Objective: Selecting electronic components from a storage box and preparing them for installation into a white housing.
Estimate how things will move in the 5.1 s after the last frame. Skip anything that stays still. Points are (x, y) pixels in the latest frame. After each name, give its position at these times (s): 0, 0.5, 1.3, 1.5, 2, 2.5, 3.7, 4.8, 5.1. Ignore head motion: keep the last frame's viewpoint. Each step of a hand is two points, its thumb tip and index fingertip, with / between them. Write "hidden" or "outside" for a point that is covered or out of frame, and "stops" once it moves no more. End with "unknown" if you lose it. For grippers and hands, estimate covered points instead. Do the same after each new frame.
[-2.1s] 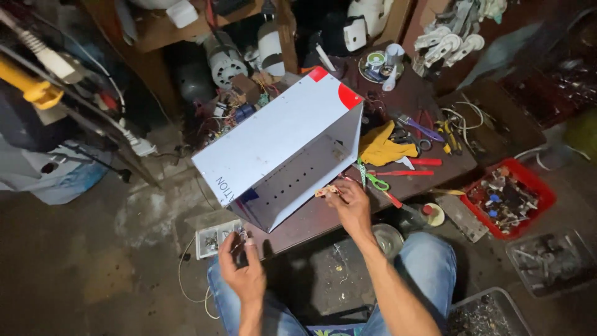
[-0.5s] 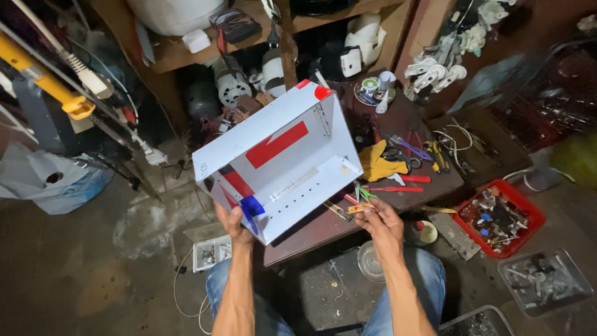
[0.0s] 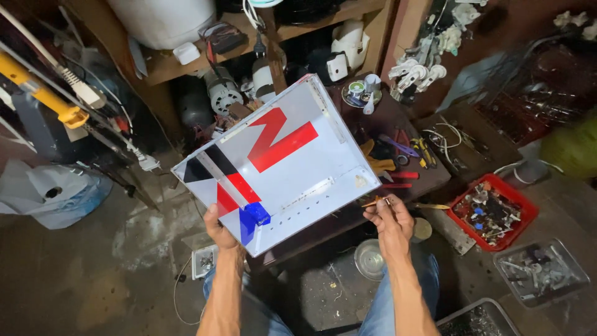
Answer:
small orange and green circuit board: (373, 202) (379, 209) (385, 227) (386, 226) (381, 223) (378, 224) (366, 233) (352, 232) (351, 231)
left hand: (211, 211)/(224, 196) (202, 207)/(218, 207) (245, 198)/(216, 172) (249, 199)/(216, 170) (245, 210)/(221, 179) (249, 216)/(232, 187) (219, 237)/(191, 223) (343, 246)/(340, 236) (344, 248)/(341, 238)
right hand: (381, 204)/(383, 195) (388, 211)/(389, 201) (398, 228)/(398, 223) (402, 228)/(403, 228) (396, 229)/(399, 236) (392, 230)/(393, 237) (371, 251)/(384, 238) (354, 240)/(365, 229) (354, 239)/(362, 228)

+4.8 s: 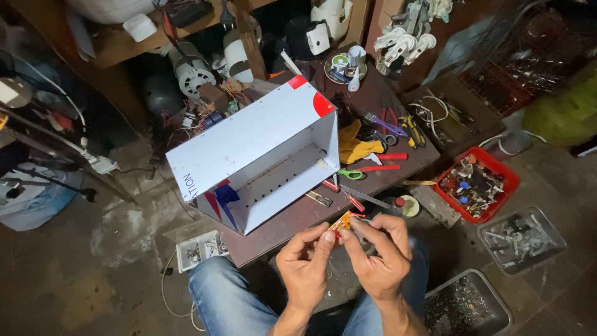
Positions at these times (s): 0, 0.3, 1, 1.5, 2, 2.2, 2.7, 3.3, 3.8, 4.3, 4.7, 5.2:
left hand: (332, 240)/(328, 228) (332, 242)/(328, 231) (333, 236)/(338, 225) (333, 236)/(338, 227) (328, 235)/(337, 219) (327, 235)/(338, 219) (329, 234)/(339, 218) (338, 236)/(338, 219) (342, 239)/(335, 218) (344, 241)/(336, 222) (337, 239)/(337, 224) (333, 237)/(333, 226)

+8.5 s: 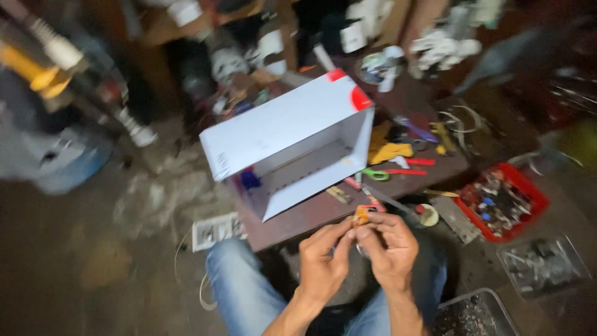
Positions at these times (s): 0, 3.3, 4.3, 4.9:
small orange and green circuit board: (361, 217) hidden hidden (419, 333)
white three-compartment storage box with clear lid: (218, 231) (329, 278) (324, 269) (335, 268)
left hand: (350, 238)/(353, 222) (315, 301)/(316, 282) (311, 291)/(308, 274) (323, 295)/(314, 266)

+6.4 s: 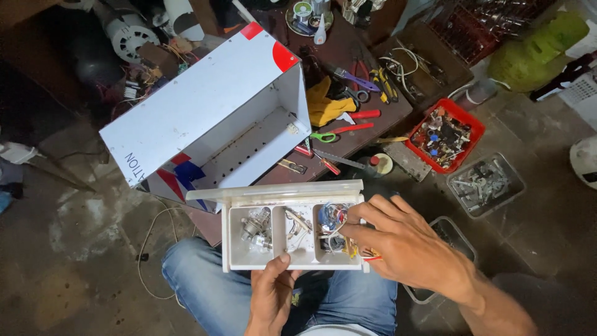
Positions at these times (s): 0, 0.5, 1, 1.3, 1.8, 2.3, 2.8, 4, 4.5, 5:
small orange and green circuit board: (370, 254) (374, 254) (377, 259) (378, 262) (380, 267) (385, 267) (379, 260) hidden hidden hidden
white three-compartment storage box with clear lid: (295, 234) (294, 236) (299, 240) (301, 240) (300, 241) (302, 241) (304, 241) (285, 244) (283, 254) (283, 257)
left hand: (284, 262)/(277, 237) (284, 266)/(277, 239) (295, 271)/(277, 238) (293, 270)/(281, 239) (289, 270)/(282, 244) (292, 270)/(288, 247) (296, 270)/(283, 242) (283, 270)/(271, 245) (283, 279)/(269, 247) (281, 282)/(271, 253)
right hand: (364, 252)/(347, 235) (373, 253)/(345, 234) (358, 266)/(337, 251) (370, 271)/(356, 242) (389, 267)/(355, 237) (392, 267)/(358, 236) (383, 264)/(362, 225) (341, 297)/(328, 261) (344, 294)/(326, 273) (343, 296)/(325, 280)

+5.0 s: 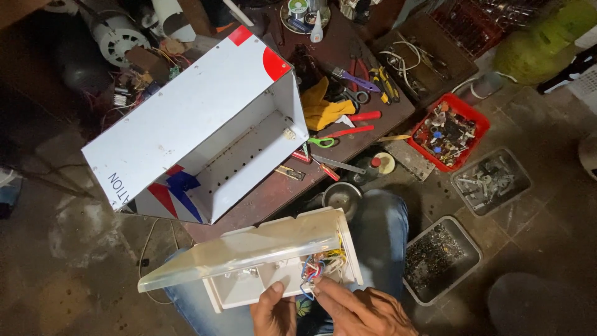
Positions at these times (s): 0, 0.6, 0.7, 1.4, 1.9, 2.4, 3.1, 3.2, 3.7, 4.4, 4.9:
small orange and green circuit board: hidden hidden hidden hidden hidden hidden (363, 256) (364, 258) (377, 261) (398, 269) (417, 265)
white three-compartment storage box with clear lid: (280, 266) (279, 269) (280, 269) (284, 273) (295, 269) (297, 268) (303, 262) (302, 262) (294, 261) stops
small component with two white wires: hidden hidden hidden hidden hidden hidden hidden hidden (345, 230) (353, 237) (369, 245)
left hand: (278, 293)/(267, 262) (277, 294)/(263, 261) (276, 295)/(262, 261) (289, 297)/(261, 257) (301, 294)/(276, 265) (302, 295)/(277, 268) (303, 290)/(287, 262) (303, 290)/(285, 262) (295, 289)/(280, 263) (291, 292)/(284, 269) (287, 292)/(283, 268)
right hand: (340, 309)/(321, 293) (343, 319)/(328, 302) (342, 318)/(327, 304) (362, 275)/(343, 245) (353, 242)/(360, 240) (350, 242)/(355, 246) (358, 247)/(357, 241) (360, 252)/(354, 242) (352, 248)/(352, 239) (363, 254)/(368, 248) (385, 255)/(393, 248)

